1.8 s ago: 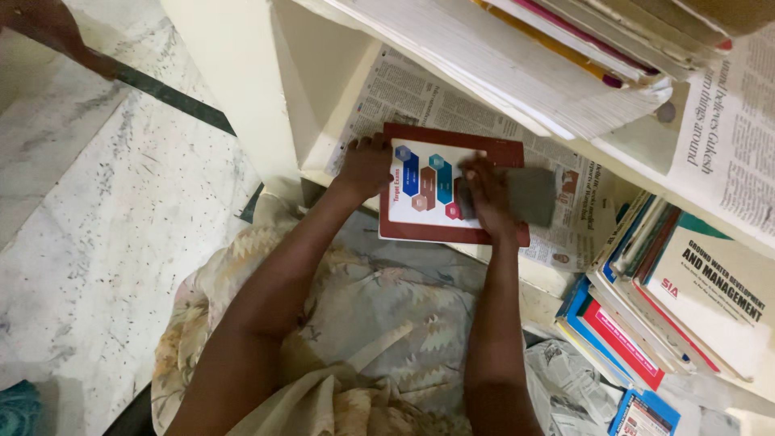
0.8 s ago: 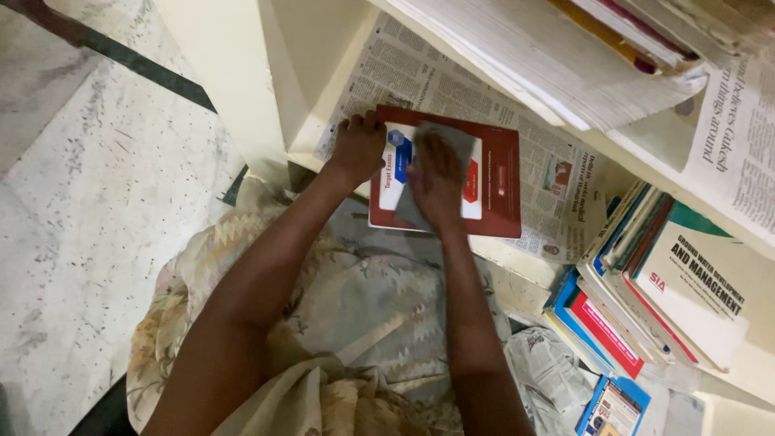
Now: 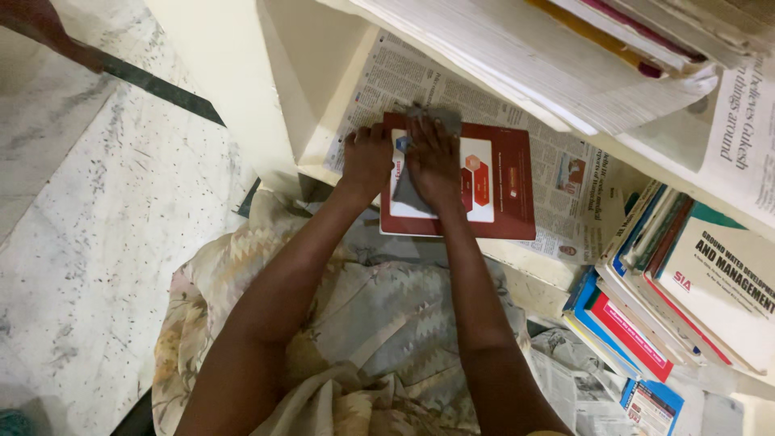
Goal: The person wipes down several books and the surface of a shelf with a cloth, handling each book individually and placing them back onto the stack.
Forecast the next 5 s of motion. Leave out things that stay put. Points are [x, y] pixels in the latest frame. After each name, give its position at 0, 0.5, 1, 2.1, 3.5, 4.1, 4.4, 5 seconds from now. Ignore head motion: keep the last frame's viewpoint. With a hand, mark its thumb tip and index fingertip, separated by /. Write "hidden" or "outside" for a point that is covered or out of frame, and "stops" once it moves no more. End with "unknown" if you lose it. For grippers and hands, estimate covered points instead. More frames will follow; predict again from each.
gray cloth: [426, 155] [506, 175] [488, 165] [522, 163] [404, 205] [428, 156] [429, 130] [527, 190]
left hand: [390, 165]/[385, 135] [386, 151]/[382, 129] [383, 141]/[382, 125] [389, 135]/[384, 119] [386, 135]/[387, 118] [393, 129]/[386, 115] [388, 131]/[377, 120] [385, 134]/[381, 117]
right hand: [413, 150]/[414, 120] [484, 167]/[504, 141] [456, 164]/[471, 137] [504, 159]/[517, 134] [391, 228]/[389, 197] [412, 162]/[416, 132] [418, 135]/[416, 104] [505, 191]/[518, 164]

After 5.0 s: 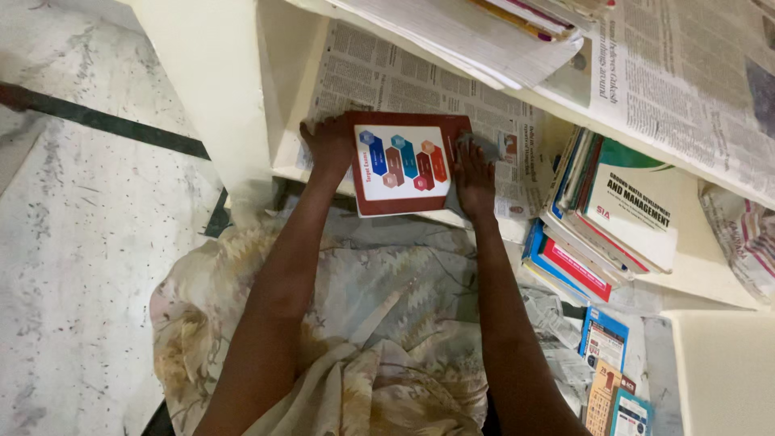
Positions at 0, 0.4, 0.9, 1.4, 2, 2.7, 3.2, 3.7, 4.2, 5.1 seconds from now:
red Mathematics book: [417, 163] [416, 161] [420, 163] [421, 161] [421, 158] [431, 153] [427, 153] [426, 153] [432, 150] [428, 156]
gray cloth: [475, 163] [405, 171] [376, 145] [480, 145] [380, 176] [408, 129] [405, 124] [470, 129] [414, 120] [390, 174]
right hand: [457, 167]/[464, 144] [385, 182]/[388, 156] [358, 154]/[359, 126] [459, 143]/[469, 121] [356, 193]/[355, 163] [395, 134]/[396, 109] [390, 131]/[383, 106] [455, 131]/[456, 108] [400, 126]/[398, 101] [375, 183]/[368, 157]

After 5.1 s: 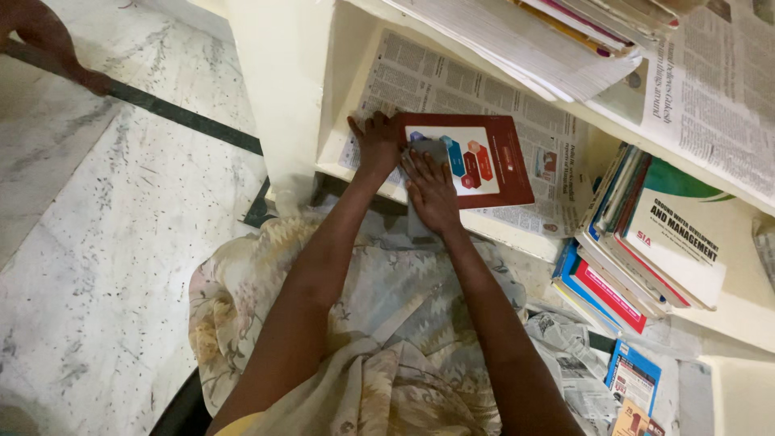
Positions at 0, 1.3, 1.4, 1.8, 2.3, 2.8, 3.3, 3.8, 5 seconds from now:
red Mathematics book: [464, 162] [471, 156] [473, 155] [485, 155] [523, 199] [447, 182] stops
gray cloth: [425, 176] [440, 181] [441, 179] [466, 183] [596, 228] [486, 198] [478, 201] [436, 160] [406, 162]
left hand: [398, 139]/[396, 118] [410, 156]/[417, 133] [410, 153]/[418, 133] [432, 117]/[427, 95] [440, 163]/[434, 131] [389, 132]/[394, 124] [393, 135]/[397, 128] [379, 128]/[382, 121] [383, 131]/[385, 121]
right hand: [410, 184]/[405, 158] [417, 213]/[419, 176] [422, 208]/[422, 175] [493, 188]/[490, 171] [601, 221]/[599, 205] [509, 206]/[500, 185] [471, 190]/[477, 168] [414, 160]/[418, 134] [386, 159]/[391, 131]

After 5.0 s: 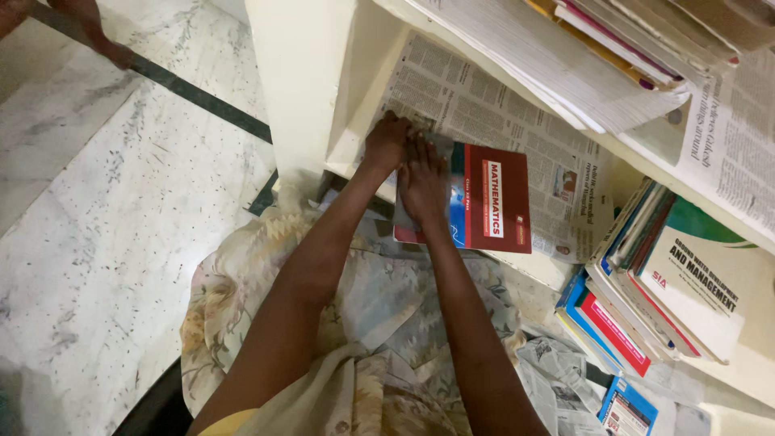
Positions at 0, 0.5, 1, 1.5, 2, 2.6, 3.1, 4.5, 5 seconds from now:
red Mathematics book: [463, 195] [465, 196] [461, 192] [457, 192] [456, 192] [499, 190] [491, 190] [477, 196] [477, 196]
gray cloth: [424, 173] [461, 230] [491, 166] [514, 196] [448, 212] [484, 176] [527, 221] [498, 168] [495, 184]
left hand: [404, 138]/[406, 128] [407, 141]/[409, 133] [440, 205]/[448, 159] [444, 208]/[447, 158] [437, 179]/[441, 147] [439, 187]/[429, 144] [436, 187]/[440, 153] [417, 195]/[432, 157] [418, 196]/[424, 154]
right hand: [404, 168]/[413, 139] [443, 226]/[451, 197] [475, 161]/[491, 141] [498, 192]/[511, 169] [430, 205]/[442, 182] [468, 172]/[482, 150] [512, 210]/[529, 193] [477, 167]/[489, 142] [477, 174]/[493, 155]

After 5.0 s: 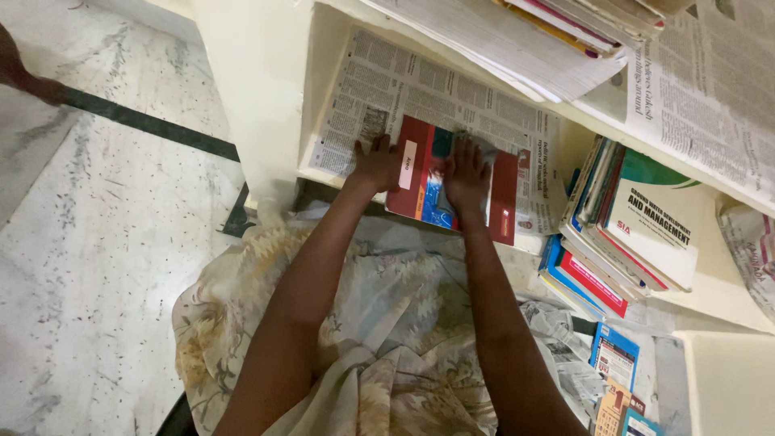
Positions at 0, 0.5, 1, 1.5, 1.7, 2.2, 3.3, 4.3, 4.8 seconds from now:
gray cloth: [467, 166] [417, 154] [409, 191] [494, 204] [482, 189] [483, 147] [417, 202] [508, 212] [509, 198]
left hand: [397, 189]/[396, 147] [389, 176]/[397, 144] [393, 163]/[392, 145] [404, 164]/[398, 141] [424, 178]/[425, 147] [422, 207]/[419, 161] [437, 169]/[424, 133] [422, 189]/[414, 146] [414, 192]/[415, 150]
right hand: [449, 159]/[462, 138] [398, 151]/[403, 126] [388, 204]/[391, 176] [472, 211]/[478, 185] [464, 194]/[469, 169] [466, 148]/[471, 126] [399, 175]/[405, 144] [491, 217]/[499, 194] [494, 194]/[503, 170]

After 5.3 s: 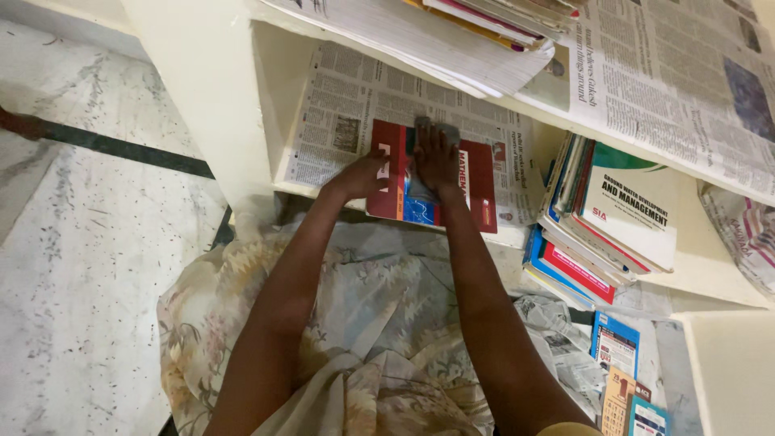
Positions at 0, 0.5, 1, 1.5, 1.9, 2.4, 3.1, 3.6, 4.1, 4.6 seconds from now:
gray cloth: [434, 151] [393, 161] [397, 187] [472, 199] [485, 209] [484, 181] [459, 207] [456, 149] [401, 170] [477, 184]
left hand: [388, 187]/[393, 156] [372, 161]/[371, 139] [373, 173]/[372, 149] [375, 192]/[379, 157] [380, 191]/[379, 160] [378, 198]/[384, 169] [380, 198]/[386, 168] [379, 195]/[387, 165] stops
right hand: [416, 150]/[423, 127] [374, 163]/[378, 137] [377, 189]/[383, 161] [455, 196]/[463, 173] [464, 224]/[473, 198] [465, 183]/[476, 161] [442, 218]/[447, 193] [437, 147]/[444, 126] [385, 170]/[388, 145] [461, 181]/[475, 159]

